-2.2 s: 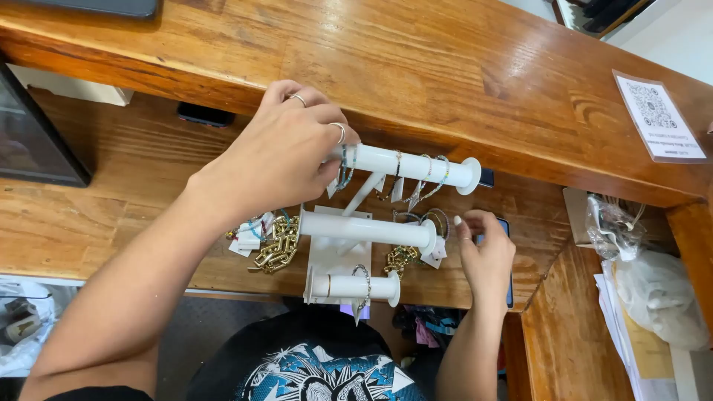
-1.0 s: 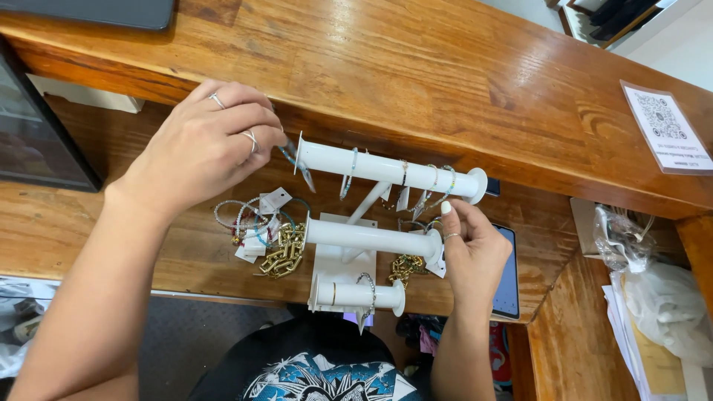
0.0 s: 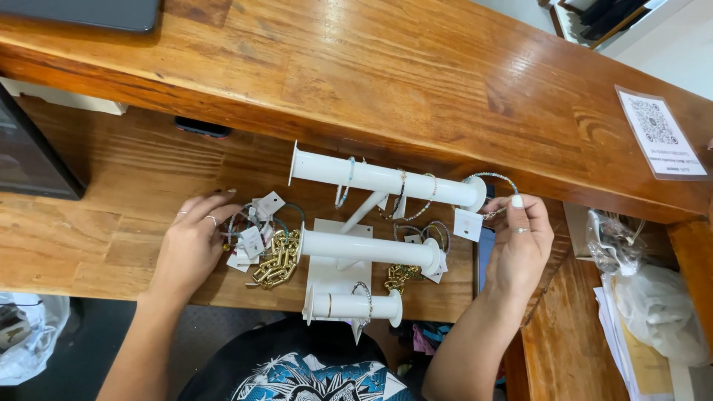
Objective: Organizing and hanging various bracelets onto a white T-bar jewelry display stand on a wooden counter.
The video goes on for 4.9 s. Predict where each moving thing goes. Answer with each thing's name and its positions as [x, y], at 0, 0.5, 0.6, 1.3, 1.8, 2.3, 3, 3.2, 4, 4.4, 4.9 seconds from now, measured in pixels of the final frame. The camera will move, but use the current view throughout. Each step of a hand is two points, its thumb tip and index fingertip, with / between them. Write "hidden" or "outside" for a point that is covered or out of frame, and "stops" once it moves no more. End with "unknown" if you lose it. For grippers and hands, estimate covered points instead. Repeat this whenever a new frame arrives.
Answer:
pastel beaded bracelet: [490, 194] [449, 224] [445, 220] hidden hidden hidden hidden hidden hidden hidden hidden
pale blue beaded bracelet: [345, 182] [345, 182] [345, 182] [342, 182] [263, 157] [261, 218] hidden hidden hidden hidden hidden
silver and gold beaded bracelet: [424, 197] [424, 197] [424, 197] [424, 197] [424, 197] [426, 194] [487, 193] [484, 198] [433, 218] stops
black and gold beaded bracelet: [398, 194] [398, 194] [398, 194] [398, 194] [398, 194] [398, 194] [398, 194] [398, 194] [398, 194] [404, 194] [489, 200]
left hand: [215, 222]/[239, 210] [227, 218]/[241, 206] [258, 220]/[267, 219] [339, 199]/[332, 202] [250, 143]/[249, 174] [263, 201]/[269, 214] [264, 206]/[266, 210] [276, 214]/[279, 217] [363, 317]/[346, 279] [350, 335]/[326, 315] [318, 350]/[311, 332]
right hand: [518, 198]/[504, 201] [456, 210]/[449, 217] [457, 211]/[454, 221] [477, 247]/[476, 248] [443, 236]/[444, 233] [417, 215]/[419, 215] [502, 201]/[496, 203] [498, 202]/[490, 203] [430, 239]/[435, 235] [405, 211]/[402, 215] [508, 209]/[500, 210]

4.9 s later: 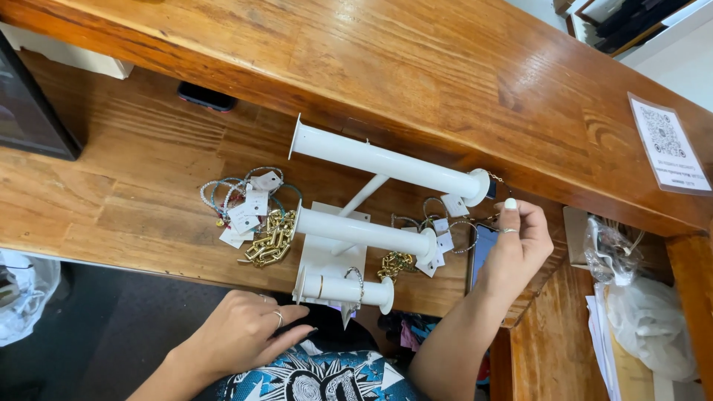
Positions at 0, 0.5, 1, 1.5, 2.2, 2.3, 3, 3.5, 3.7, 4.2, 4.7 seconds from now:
black and gold beaded bracelet: [494, 195] [459, 228] hidden hidden hidden hidden hidden hidden [453, 219] [489, 210] [463, 202]
thin gold bangle: [321, 286] [321, 286] [307, 293] [287, 272] hidden hidden hidden hidden hidden hidden hidden
silver and black beaded bracelet: [355, 288] [355, 288] [355, 288] [355, 294] [391, 297] [396, 299] [420, 268] [410, 283] stops
left hand: [309, 332]/[303, 314] [309, 325]/[321, 292] [296, 319]/[296, 329] [282, 260]/[283, 266] [274, 247]/[267, 240] [272, 254]/[266, 245] [252, 246]/[254, 248] [270, 236]/[275, 230] [270, 240]/[275, 234] [259, 226]/[264, 223] [223, 188]/[233, 174]
right hand: [511, 207]/[503, 207] [462, 218]/[456, 227] [466, 269]/[465, 269] [359, 333]/[358, 313] [395, 317]/[394, 324] [407, 309]/[402, 319] [437, 263]/[431, 262] [448, 220]/[455, 217] [445, 216]/[448, 216] [505, 208]/[505, 210] [470, 197]/[474, 208]

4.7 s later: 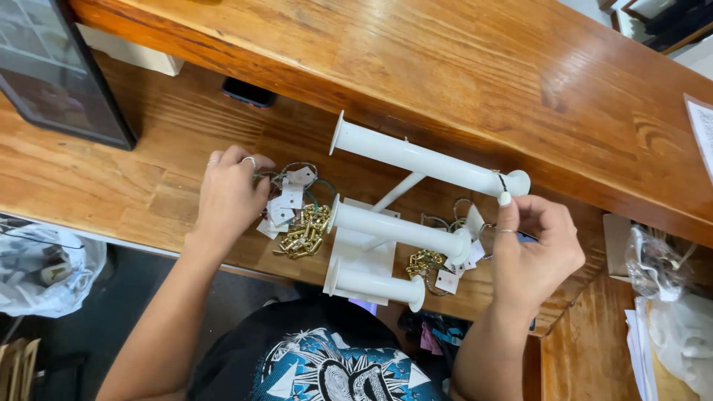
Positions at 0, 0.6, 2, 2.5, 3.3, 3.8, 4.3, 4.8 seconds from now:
black and gold beaded bracelet: [500, 198] [480, 191] stops
turquoise beaded bracelet: hidden [278, 200] [351, 128] [367, 141] [394, 160] stops
green beaded bracelet: hidden hidden hidden hidden hidden [461, 238] [503, 236] [518, 174]
left hand: [261, 179]/[270, 165] [309, 223]/[294, 221] [351, 138]/[349, 140] [372, 144]/[363, 136] [366, 236]/[350, 206] [301, 236]/[301, 236] [289, 216]/[288, 225] [281, 197]/[283, 196]
right hand: [507, 194]/[511, 205] [472, 242]/[474, 248] [474, 269]/[472, 275] [474, 252]/[476, 258] [475, 241]/[475, 238] [431, 252]/[430, 242] [526, 237]/[520, 236] [539, 172]/[538, 173]

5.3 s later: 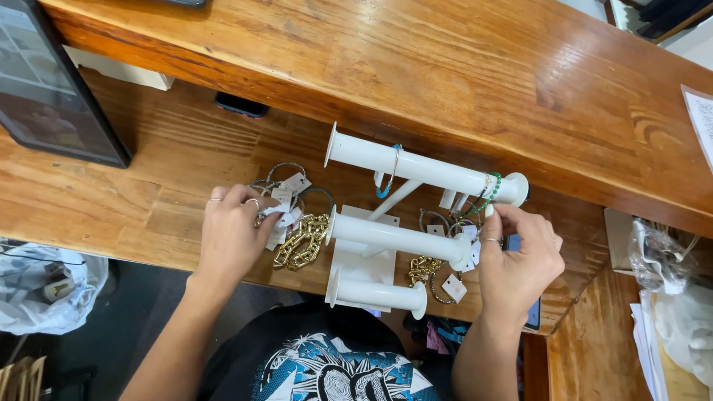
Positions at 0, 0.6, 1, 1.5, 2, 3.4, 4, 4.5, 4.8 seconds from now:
pale blue beaded bracelet: hidden hidden hidden [273, 173] [339, 127] [350, 157] [344, 156] stops
gold chain bracelet: [423, 268] [423, 268] [423, 268] [423, 268] [423, 268] [423, 268] [424, 273] [441, 285] [437, 281]
left hand: [274, 215]/[267, 210] [272, 212]/[274, 206] [282, 207]/[274, 185] [276, 169]/[276, 170] [336, 156]/[334, 157] [305, 188]/[343, 169] [255, 195]/[264, 173] [287, 231]/[289, 224] [310, 231]/[303, 210]
right hand: [492, 207]/[494, 207] [470, 245]/[472, 246] [462, 250]/[465, 248] [458, 254]/[460, 254] [459, 273]/[460, 272] [473, 241]/[475, 233] [432, 264]/[446, 249] [460, 283]/[453, 285] [452, 282]/[446, 277]

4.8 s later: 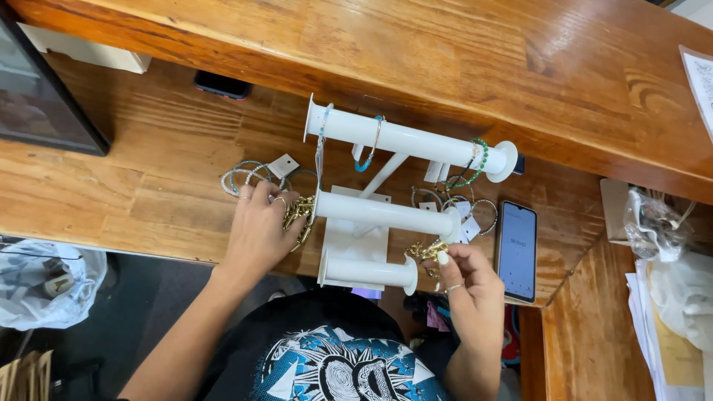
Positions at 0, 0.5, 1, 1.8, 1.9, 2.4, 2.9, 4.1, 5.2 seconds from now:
gold chain bracelet: [428, 258] [399, 273] [388, 272] stops
chunky gold link bracelet: [297, 221] [307, 218] [284, 211] [320, 252] [320, 250] [317, 248] [335, 258] [355, 272] [355, 273]
delicate gold bracelet: hidden [416, 251] [416, 251] [416, 251] [416, 251] [416, 251] [416, 251] [416, 251] [432, 254]
left hand: [302, 216]/[294, 195] [301, 200]/[292, 204] [272, 202]/[273, 199] [311, 261]/[311, 251] [311, 257]/[311, 249] [305, 256]/[306, 248] [323, 275]/[331, 264] [341, 300]/[352, 271] [332, 278]/[326, 270]
right hand: [446, 260]/[440, 254] [410, 281]/[411, 277] [392, 277]/[400, 268] [406, 275]/[407, 270] [401, 284]/[401, 279] [378, 289]/[380, 284] [388, 282]/[388, 279] [452, 255]/[452, 254] [437, 263]/[442, 260]

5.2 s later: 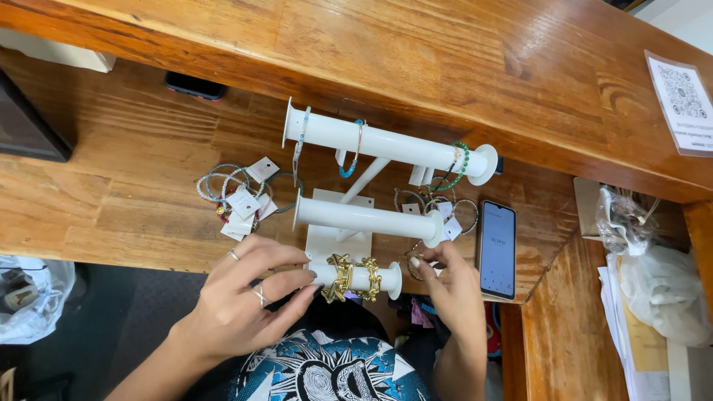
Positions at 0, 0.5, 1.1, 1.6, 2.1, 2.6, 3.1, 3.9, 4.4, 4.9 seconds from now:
grey and teal beaded bracelet: hidden hidden hidden hidden hidden [235, 182] [296, 205] [360, 222] stops
delicate gold bracelet: [416, 256] [405, 300] [403, 278] [395, 273] [391, 281] stops
left hand: [316, 286]/[310, 278] [405, 324]/[399, 277] [387, 285]/[400, 264] [399, 301]/[392, 296] [250, 217]/[241, 187] [222, 175]/[223, 171] [269, 213]/[282, 202] [307, 263]/[303, 240] [283, 266]/[289, 240] [279, 262]/[287, 241]
right hand: [421, 264]/[425, 262] [413, 298]/[410, 297] [408, 265]/[409, 257] [380, 270]/[383, 255] [400, 250]/[397, 242] [417, 247]/[419, 228] [425, 251]/[425, 241] [440, 226]/[438, 221] [412, 216]/[412, 217] [471, 220]/[473, 214]

